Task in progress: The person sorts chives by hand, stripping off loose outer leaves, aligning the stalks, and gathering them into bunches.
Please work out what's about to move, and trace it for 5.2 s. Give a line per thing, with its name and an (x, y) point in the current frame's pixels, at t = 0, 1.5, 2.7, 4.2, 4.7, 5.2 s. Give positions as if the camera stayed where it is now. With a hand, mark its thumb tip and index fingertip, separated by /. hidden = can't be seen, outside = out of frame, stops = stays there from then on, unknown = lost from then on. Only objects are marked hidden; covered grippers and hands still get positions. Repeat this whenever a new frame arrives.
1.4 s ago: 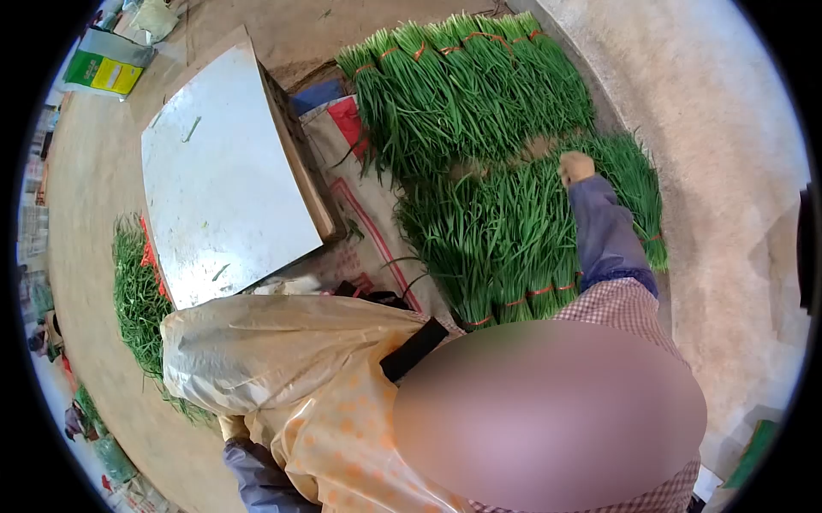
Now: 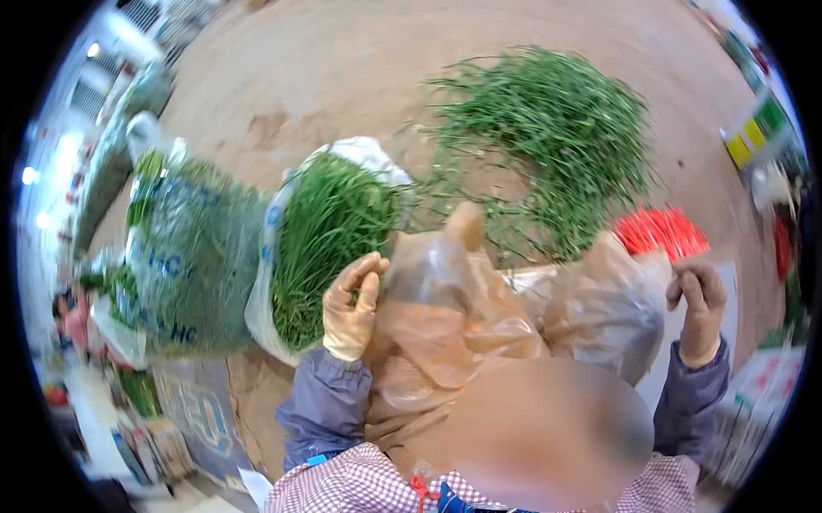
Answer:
bunch of green chives: hidden (297, 258) (273, 247) (251, 257) (276, 258) (272, 280)
left hand: (384, 282)/(384, 264) (261, 322)/(253, 305) (275, 301)/(249, 295) (293, 295)/(292, 299) (276, 286)/(275, 274) (265, 287)/(271, 270)
right hand: (684, 281)/(678, 276) (296, 276)/(280, 279) (286, 251)/(269, 227) (260, 264)/(244, 241) (267, 273)/(249, 251) (274, 294)/(247, 281)

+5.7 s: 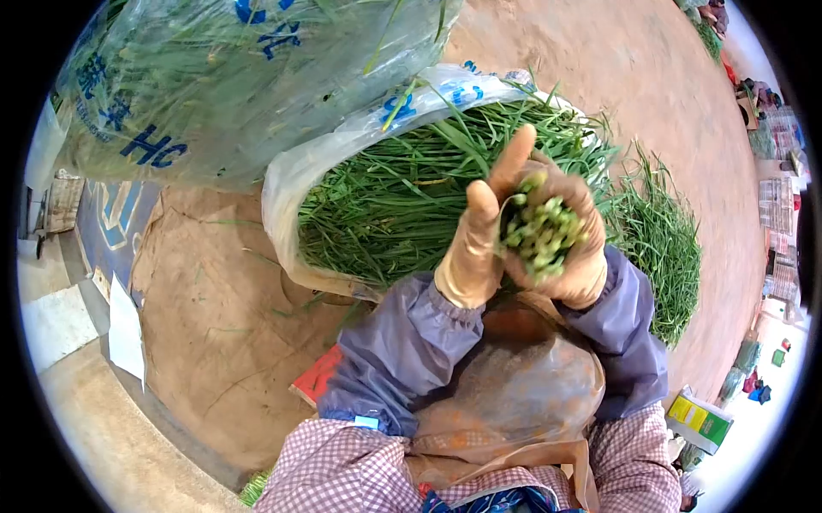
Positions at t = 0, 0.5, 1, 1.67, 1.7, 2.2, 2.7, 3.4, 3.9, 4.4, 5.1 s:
bunch of green chives: (539, 228) (604, 240) (615, 279) (674, 348) (674, 348) (721, 387) (571, 494) (601, 491) (618, 454) (543, 367) (639, 398)
left hand: (463, 184)/(510, 128) (459, 193)/(467, 136) (570, 195)/(565, 205) (554, 199)/(576, 187) (555, 200)/(575, 187) unknown
right hand: (505, 258)/(531, 192) (671, 253)/(663, 188) (656, 333)/(677, 271) (758, 414)/(769, 378) (758, 416)/(772, 376) unknown

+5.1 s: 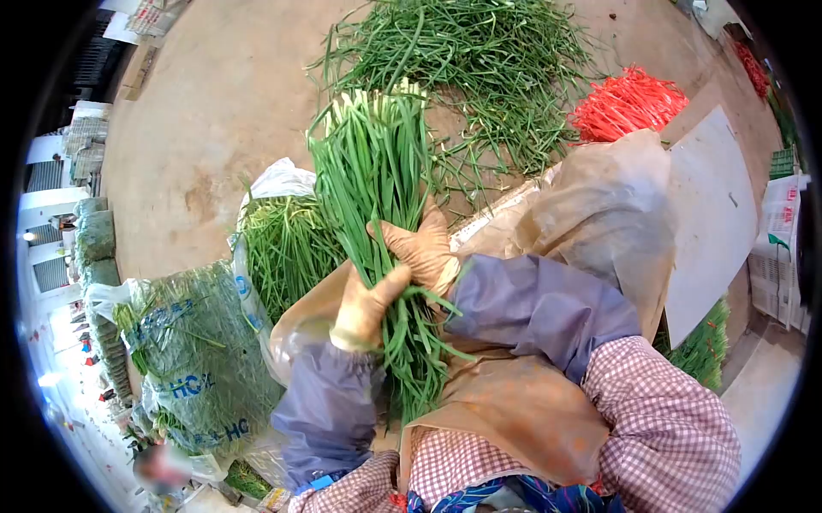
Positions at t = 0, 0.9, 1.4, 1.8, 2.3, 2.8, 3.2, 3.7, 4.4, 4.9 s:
bunch of green chives: (383, 231) (320, 322) (339, 337) (342, 335) (341, 340) (348, 334) (351, 334) (342, 338) (369, 340) (373, 338)
left hand: (409, 273)/(393, 240) (363, 414)/(349, 383) (375, 426)/(360, 394) (375, 429)/(366, 402) (377, 432)/(360, 387) (380, 430)/(366, 386) (382, 431)/(367, 388) (384, 430)/(370, 393) (380, 422)/(368, 390) (379, 419)/(367, 387)
right hand: (372, 221)/(388, 185) (347, 236)/(337, 221) (411, 136)/(412, 135) (403, 174)/(395, 163) (357, 329)/(338, 318) (372, 308)/(371, 279) (413, 225)/(406, 212) (360, 366)/(359, 347) (405, 159)/(395, 134) (387, 138)/(389, 127)

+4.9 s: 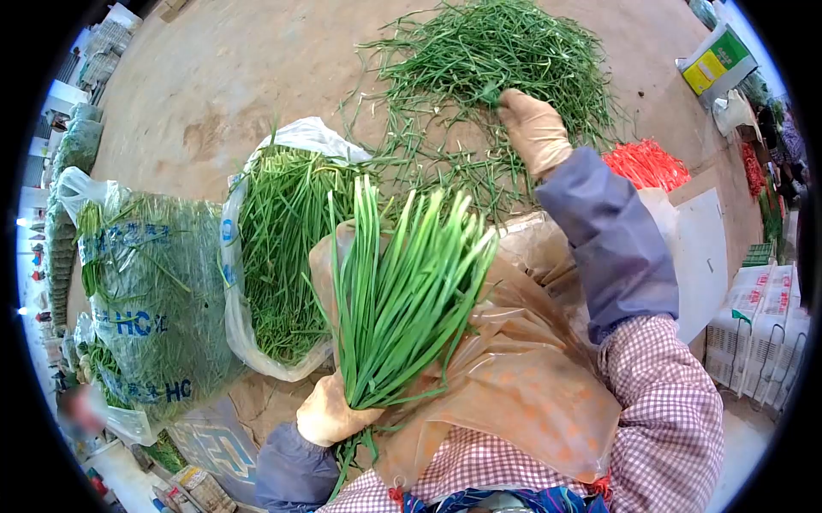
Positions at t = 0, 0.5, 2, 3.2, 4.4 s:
bunch of green chives: (398, 308) (407, 307) (429, 323) (391, 305) (379, 305)
left hand: (386, 399)/(376, 362) (387, 399)/(377, 360) (390, 397)/(378, 345) (370, 410)/(371, 376) (364, 409)/(364, 396)
right hand: (478, 119)/(476, 112) (458, 141)/(455, 144) (415, 249)/(402, 237) (613, 85)/(598, 79) (463, 196)/(459, 197)

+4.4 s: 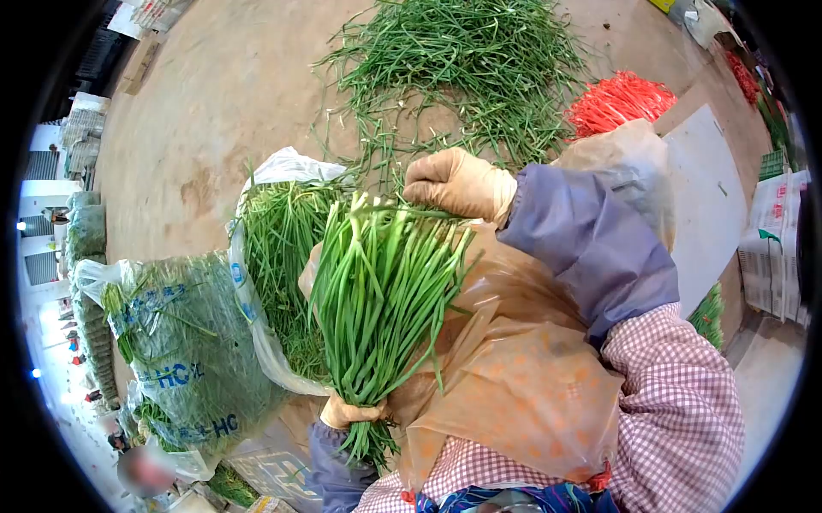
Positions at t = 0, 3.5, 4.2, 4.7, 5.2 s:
bunch of green chives: (376, 310) hidden (358, 305) (351, 312) (370, 310)
right hand: (404, 194)/(406, 194) (403, 228)/(406, 249) (492, 142)/(488, 143) (413, 303)/(360, 288) (498, 113)/(477, 111)

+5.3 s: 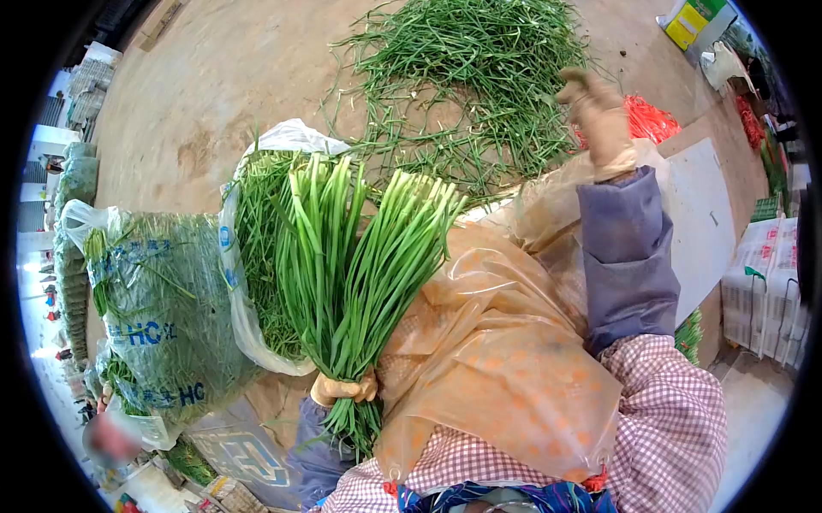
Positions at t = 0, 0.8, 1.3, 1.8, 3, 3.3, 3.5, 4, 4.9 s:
bunch of green chives: (357, 282) (424, 272) (448, 296) (492, 295) (463, 295) (457, 314) (453, 302) (464, 290) (453, 294)
left hand: (354, 391)/(372, 358) (349, 362)/(353, 289) (347, 381)/(311, 306) (471, 317)/(480, 270) (438, 304)/(454, 264) (441, 302)/(451, 261) (445, 306)/(451, 262) (435, 305)/(449, 268) (425, 312)/(439, 265)
right hand: (556, 92)/(554, 72) (417, 192)/(381, 227) (449, 177)/(408, 209) (506, 168)/(465, 201) (513, 216)/(502, 179) (469, 270)/(441, 258) (478, 253)/(459, 247) (488, 141)/(480, 109) (571, 210)/(527, 211)

